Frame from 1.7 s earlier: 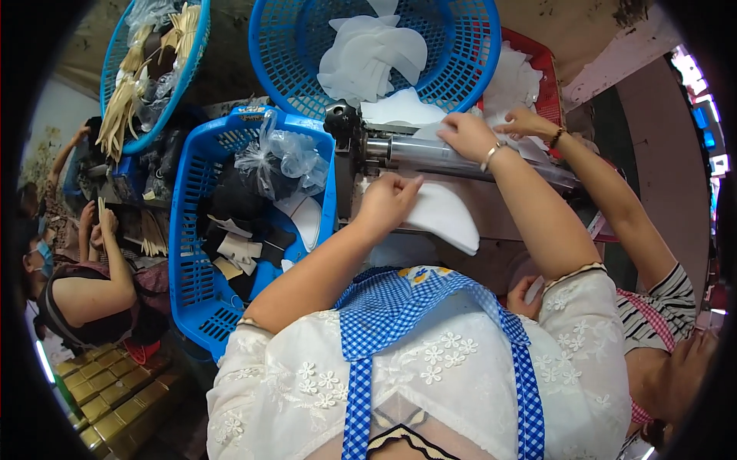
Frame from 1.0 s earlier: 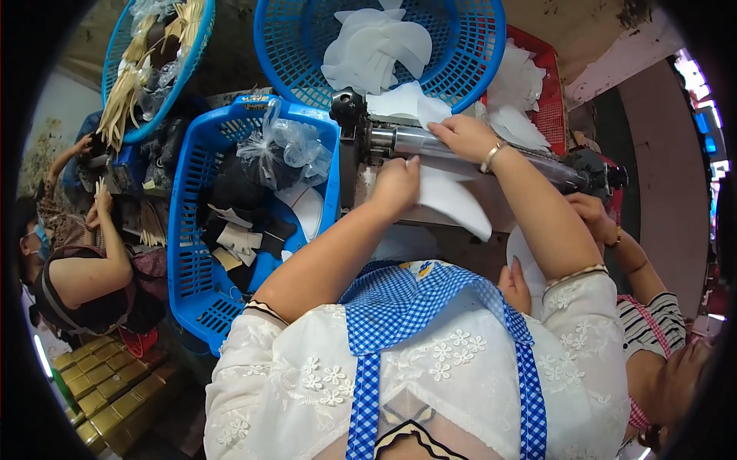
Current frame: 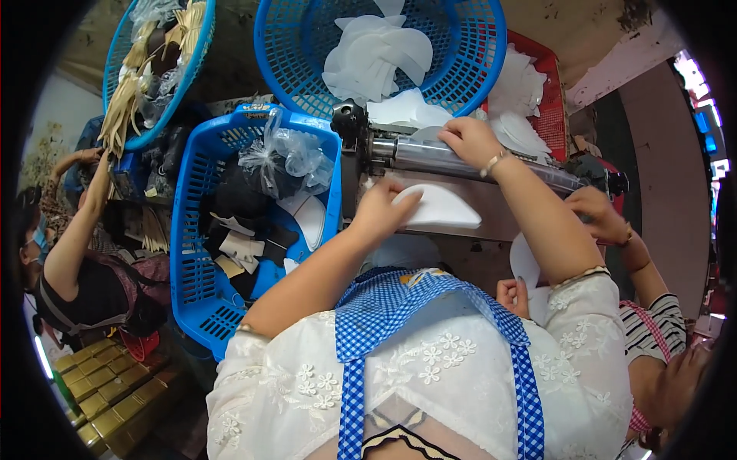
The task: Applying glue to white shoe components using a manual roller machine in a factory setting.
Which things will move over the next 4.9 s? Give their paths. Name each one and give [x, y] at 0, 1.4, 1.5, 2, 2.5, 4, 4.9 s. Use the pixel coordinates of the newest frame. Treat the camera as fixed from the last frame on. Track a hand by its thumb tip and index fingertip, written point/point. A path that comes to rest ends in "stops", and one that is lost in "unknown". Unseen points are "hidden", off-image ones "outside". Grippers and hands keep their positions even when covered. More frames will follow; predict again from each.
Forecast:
stack of white crescent shoe pieces: [438, 207] [418, 226] [404, 235] [438, 208] [406, 242] [421, 237] [394, 245]
left hand: [414, 195]/[404, 196] [401, 207]/[387, 207] [388, 221]/[377, 222] [414, 170]/[395, 183] [380, 224]/[376, 229] [397, 209]/[397, 225] [372, 235]/[370, 240]
right hand: [439, 138]/[445, 140] [446, 156]/[445, 152] [447, 208]/[443, 201] [422, 136]/[432, 139] [444, 188]/[445, 173] [446, 198]/[447, 200] [447, 215]/[444, 207]

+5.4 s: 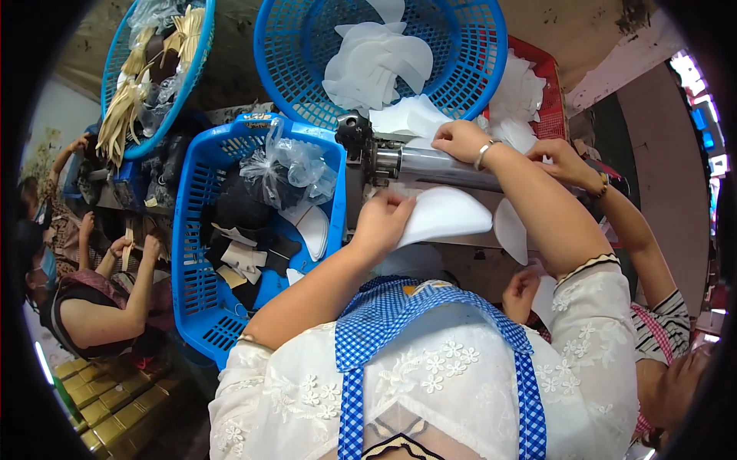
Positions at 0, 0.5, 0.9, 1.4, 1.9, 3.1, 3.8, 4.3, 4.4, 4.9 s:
stack of white crescent shoe pieces: [443, 215] [384, 275] [335, 286] [347, 266] [400, 249] [403, 249] hidden hidden hidden hidden
left hand: [409, 200]/[402, 207] [365, 266]/[364, 261] [305, 282]/[302, 272] [312, 256]/[313, 253] [369, 236]/[369, 237] [386, 255]/[388, 254] [381, 277]/[380, 276] [390, 283]/[388, 281] [388, 282]/[386, 281] [402, 247]/[396, 237]
right hand: [433, 146]/[438, 146] [396, 124]/[384, 112] [401, 125]/[405, 116] [420, 246]/[421, 240] [418, 227]/[418, 225] [455, 198]/[455, 189] [447, 234]/[447, 228] [437, 132]/[451, 118] [437, 120]/[454, 110] [462, 179]/[468, 165]

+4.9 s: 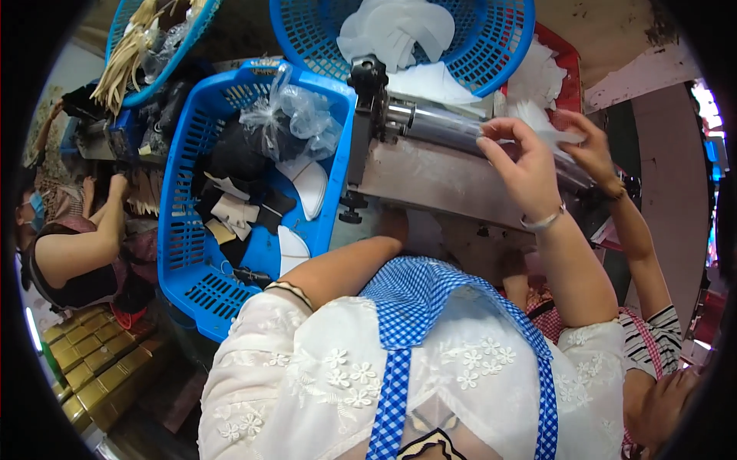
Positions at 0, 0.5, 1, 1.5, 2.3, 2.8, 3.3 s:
small stack of white crescent shoe pieces: [417, 231] [422, 234] [406, 253] [443, 226] [386, 235] [435, 219] [451, 191]
left hand: [404, 214]/[399, 203] [405, 241]/[401, 224] [391, 264]/[383, 237] [423, 189]/[415, 205] [358, 219]/[355, 212] [408, 195]/[403, 211] [425, 164]/[413, 178]
right hand: [485, 142]/[492, 130] [459, 205]/[467, 184] [425, 240]/[422, 228] [481, 187]/[490, 192] [451, 206]/[452, 198] [464, 171]/[472, 164] [466, 108]/[471, 109]

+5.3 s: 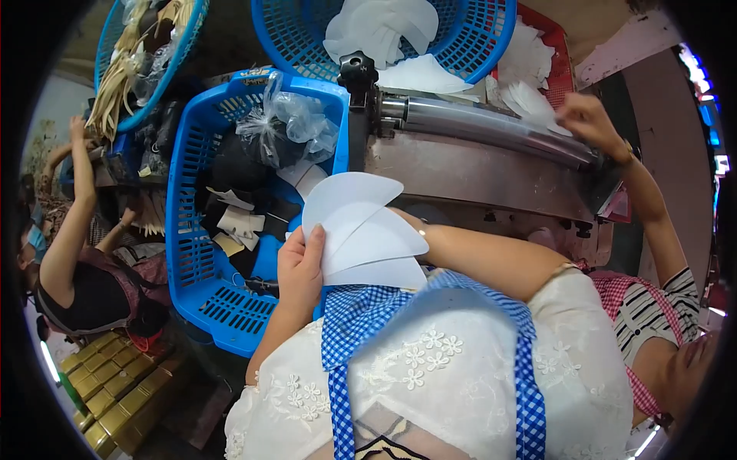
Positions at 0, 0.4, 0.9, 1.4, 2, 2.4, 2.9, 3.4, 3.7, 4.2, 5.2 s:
small stack of white crescent shoe pieces: [363, 230] [464, 175] [401, 227] [467, 159] [421, 211] hidden hidden hidden hidden hidden hidden
rubber-banded bundle of white shoe pieces: [296, 249] [296, 249] [296, 249] [296, 249] [296, 249] [296, 249] [296, 249] [296, 249] [296, 249] [296, 249] [288, 268]
pile of glued white shoe pieces: [420, 76] [420, 76] [420, 76] [420, 76] [420, 76] [420, 76] [420, 76] [414, 83] [401, 64] [351, 37] hidden
left hand: [316, 231]/[329, 225] [429, 146]/[424, 169] [378, 215]/[375, 218] [429, 137]/[424, 153] [399, 214]/[395, 213] [431, 167]/[425, 170] [289, 230]/[291, 231] [273, 248]/[274, 249] [281, 245]/[283, 247] [270, 261]/[272, 262] [301, 261]/[291, 250]
right hand: [359, 223]/[348, 226] [449, 89]/[454, 90] [463, 201]/[455, 187] [442, 104]/[450, 106] [462, 148]/[462, 135] [450, 99]/[456, 97] [457, 157]/[456, 139] [435, 95]/[454, 100] [404, 46]/[409, 50] outside [402, 255]/[403, 240]

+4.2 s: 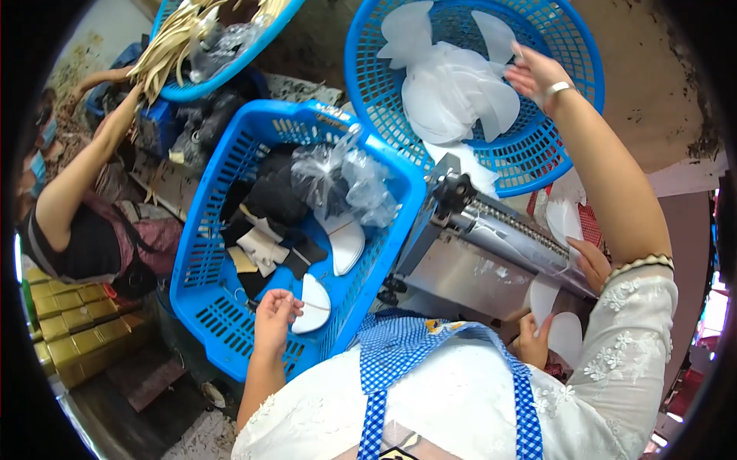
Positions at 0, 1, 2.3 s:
rubber-banded bundle of white shoe pieces: [312, 305] [306, 309] [423, 368]
left hand: [290, 296]/[291, 296] [319, 304]/[309, 285] [422, 368]/[432, 339]
right hand: [510, 43]/[512, 58] [420, 337]/[426, 324] [457, 356]/[459, 352]

